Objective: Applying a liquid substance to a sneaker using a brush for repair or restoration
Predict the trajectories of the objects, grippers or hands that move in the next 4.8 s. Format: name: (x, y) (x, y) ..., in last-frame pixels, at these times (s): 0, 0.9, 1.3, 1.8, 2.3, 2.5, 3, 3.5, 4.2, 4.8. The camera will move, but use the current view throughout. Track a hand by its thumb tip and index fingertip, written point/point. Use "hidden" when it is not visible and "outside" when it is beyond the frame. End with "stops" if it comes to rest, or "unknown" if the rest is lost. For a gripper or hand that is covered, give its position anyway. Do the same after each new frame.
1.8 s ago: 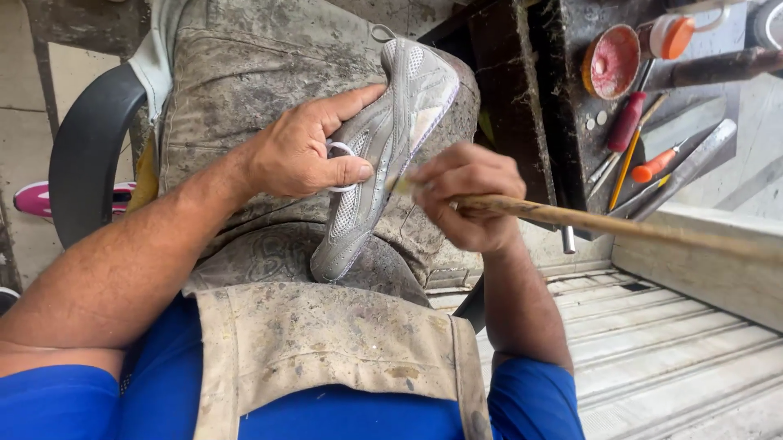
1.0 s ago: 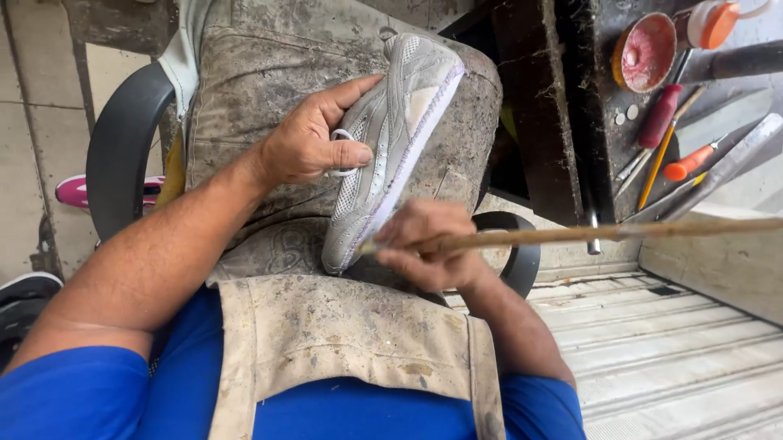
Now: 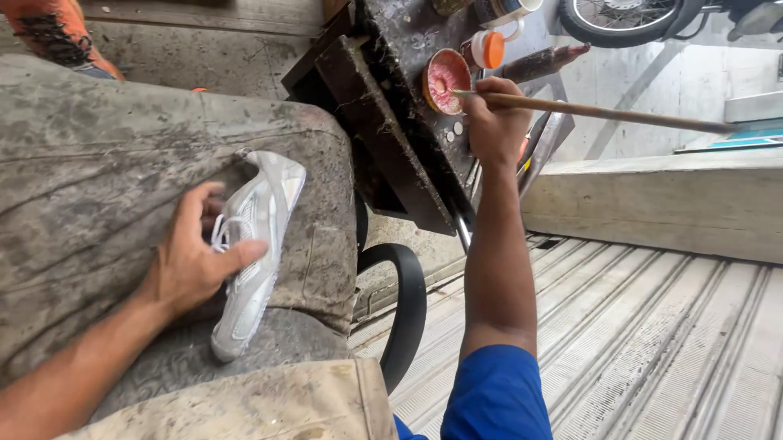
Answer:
gray sneaker without outsole: (261, 244) (220, 166) (230, 163) (227, 173) (245, 178) (239, 175) (212, 171) (216, 165) (246, 182) (259, 212)
long wooden-handled brush: (593, 112) (518, 179) (416, 268) (428, 261) (441, 258) (441, 257) (436, 330) (419, 343) (467, 316) (467, 313)
left hand: (255, 248)/(219, 186) (230, 175)/(205, 137) (229, 177)/(203, 148) (231, 196)/(207, 159) (245, 207)/(224, 160) (240, 201)/(216, 157) (215, 193)/(193, 154) (218, 193)/(185, 138) (239, 236)/(213, 150) (230, 262)/(215, 175)
right hand: (470, 97)/(475, 88) (476, 147)/(469, 151) (291, 280)/(312, 260) (299, 257)/(320, 242) (308, 257)/(329, 247) (301, 255)/(323, 246) (265, 313)/(283, 314) (268, 297)/(290, 302) (275, 286)/(302, 288) (309, 227)/(328, 235)

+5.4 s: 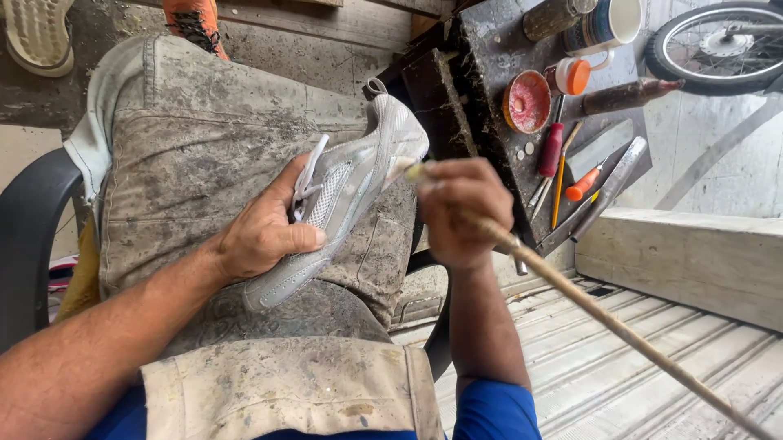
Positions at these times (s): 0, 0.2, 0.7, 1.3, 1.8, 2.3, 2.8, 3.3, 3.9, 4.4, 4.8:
gray sneaker without outsole: (346, 196) (344, 198) (338, 202) (332, 152) (342, 193) (353, 200) (366, 174) (357, 174) (331, 158) (329, 167) (332, 170)
long wooden-handled brush: (585, 302) (600, 264) (583, 239) (490, 263) (692, 201) (652, 119) (633, 195) (576, 248) (600, 277) (590, 324) (569, 331)
left hand: (322, 238)/(338, 160) (324, 241)/(339, 156) (315, 241)/(327, 153) (324, 189)/(318, 136) (347, 200)/(330, 148) (315, 245)/(365, 239) (384, 244)/(380, 156) (390, 219)/(390, 152) (352, 179)/(375, 145) (349, 188)/(366, 152) (348, 217)/(363, 159)
right hand: (416, 186)/(429, 199) (437, 167)/(453, 180) (421, 166)/(441, 182) (333, 264)/(356, 255) (563, 150)/(566, 139) (543, 106)/(549, 103) (575, 129)/(581, 158) (451, 237)/(471, 216) (445, 227)/(463, 219) (427, 239)/(451, 242) (421, 251)/(441, 252)

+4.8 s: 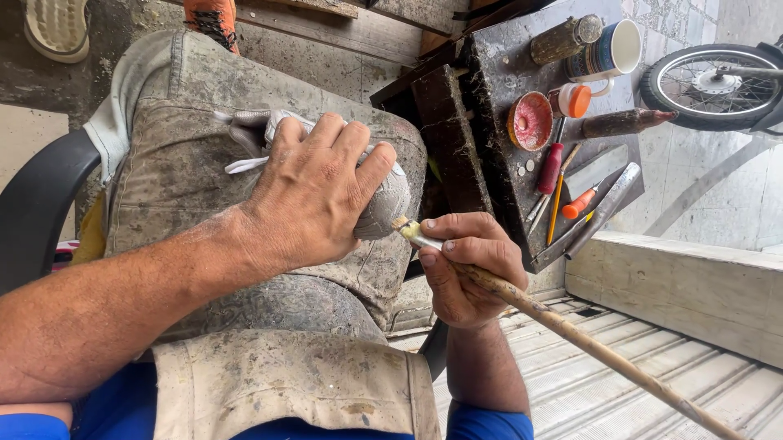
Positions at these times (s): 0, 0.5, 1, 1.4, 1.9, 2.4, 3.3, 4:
gray sneaker without outsole: (345, 169) (352, 162) (350, 148) (371, 154) (367, 163) (376, 169) (370, 168) (346, 197)
long wooden-handled brush: (569, 332) (597, 267) (594, 268) (598, 262) (579, 276) (590, 250) (583, 222) (637, 143)
left hand: (357, 215)/(377, 159) (367, 195)/(388, 146) (369, 173)/(394, 135) (382, 199)/(401, 166) (373, 202)/(395, 175) (373, 220)/(392, 195) (408, 231)/(382, 142) (334, 222)/(361, 143)
right hand: (429, 250)/(449, 252) (451, 228)/(480, 225) (454, 228)/(477, 226) (454, 234)/(477, 226) (442, 245)/(468, 239) (448, 206)/(467, 203) (419, 233)/(447, 220) (532, 123)/(545, 122)

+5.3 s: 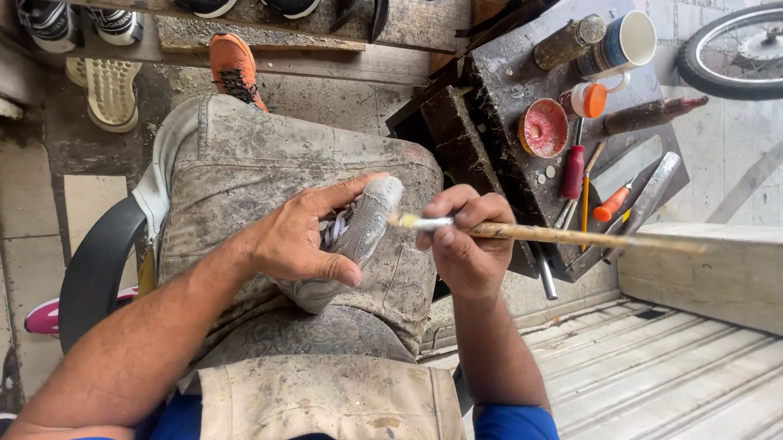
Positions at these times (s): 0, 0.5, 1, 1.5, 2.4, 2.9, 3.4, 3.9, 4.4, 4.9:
gray sneaker without outsole: (349, 242) (350, 249) (360, 243) (355, 243) (339, 250) (333, 253) (337, 254) (336, 256) (335, 253) (335, 249)
long wooden-handled brush: (548, 235) (569, 240) (609, 281) (608, 282) (612, 228) (579, 255) (579, 249) (559, 255) (547, 289) (552, 256)
left hand: (354, 281)/(379, 176) (355, 294)/(381, 181) (376, 314)/(398, 206) (362, 302)/(396, 212) (360, 243)/(379, 158) (351, 206)/(366, 158) (357, 208)/(370, 163) (354, 204)/(369, 164) (352, 200)/(365, 164) (337, 198)/(372, 172)
right hand: (445, 236)/(464, 223) (450, 211)/(475, 213) (465, 262)/(490, 258) (455, 268)/(477, 273) (441, 221)/(468, 216) (409, 234)/(435, 237) (409, 230)/(436, 240) (385, 255)/(418, 256) (361, 272)/(387, 277) (379, 236)/(401, 250)

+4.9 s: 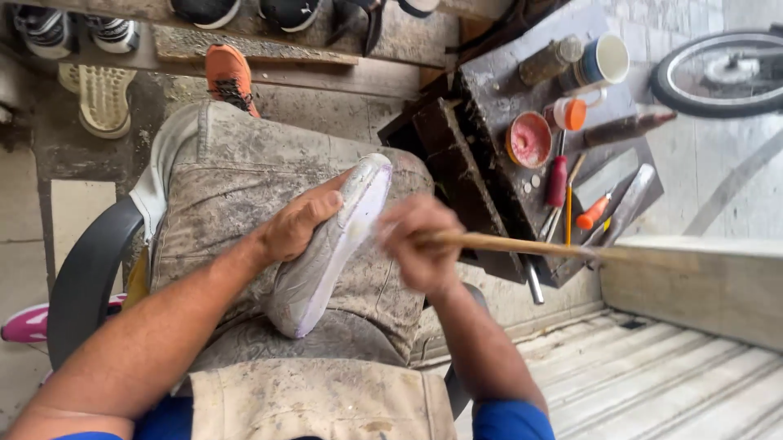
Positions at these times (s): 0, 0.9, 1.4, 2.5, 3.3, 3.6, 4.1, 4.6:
gray sneaker without outsole: (333, 244) (316, 234) (311, 237) (333, 246) (330, 253) (327, 251) (319, 247) (306, 241)
long wooden-handled brush: (538, 248) (642, 145) (646, 164) (542, 195) (488, 221) (518, 219) (659, 202) (638, 133)
left hand: (336, 194)/(368, 171) (310, 175)/(334, 206) (308, 177)/(331, 199) (321, 186)/(353, 205) (330, 187)/(355, 210) (320, 188)/(350, 204) (303, 182)/(357, 215) (289, 194)/(333, 223)
right hand: (375, 231)/(396, 245) (547, 140)/(549, 136) (567, 135)/(568, 142) (403, 219)/(425, 217) (343, 278)/(354, 270) (376, 254)/(390, 257) (556, 147)/(565, 155) (544, 132)/(549, 133)

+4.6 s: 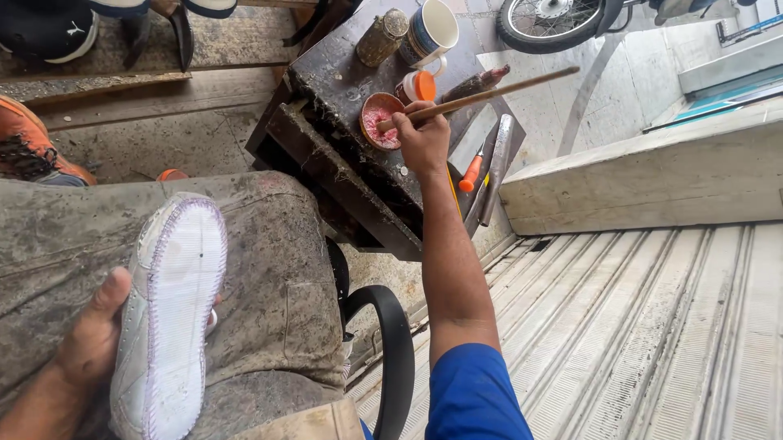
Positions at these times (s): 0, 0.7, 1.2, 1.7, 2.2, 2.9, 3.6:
gray sneaker without outsole: (169, 318) (199, 264) (207, 257) (202, 253) (210, 269) (178, 233) (245, 203)
long wooden-handled brush: (480, 97) (387, 224) (387, 217) (382, 239) (392, 236) (407, 247) (408, 215)
left hand: (118, 276)/(201, 282) (159, 205)/(218, 202) (174, 198)/(228, 203) (177, 180)/(224, 202) (195, 183)/(222, 173) (79, 235)/(168, 181) (265, 282)/(229, 184)
right hand: (398, 115)/(403, 115) (303, 260)/(324, 240) (229, 339)/(256, 321) (215, 357)/(241, 340) (254, 298)/(283, 289) (317, 313)/(318, 280) (307, 273)/(333, 226)

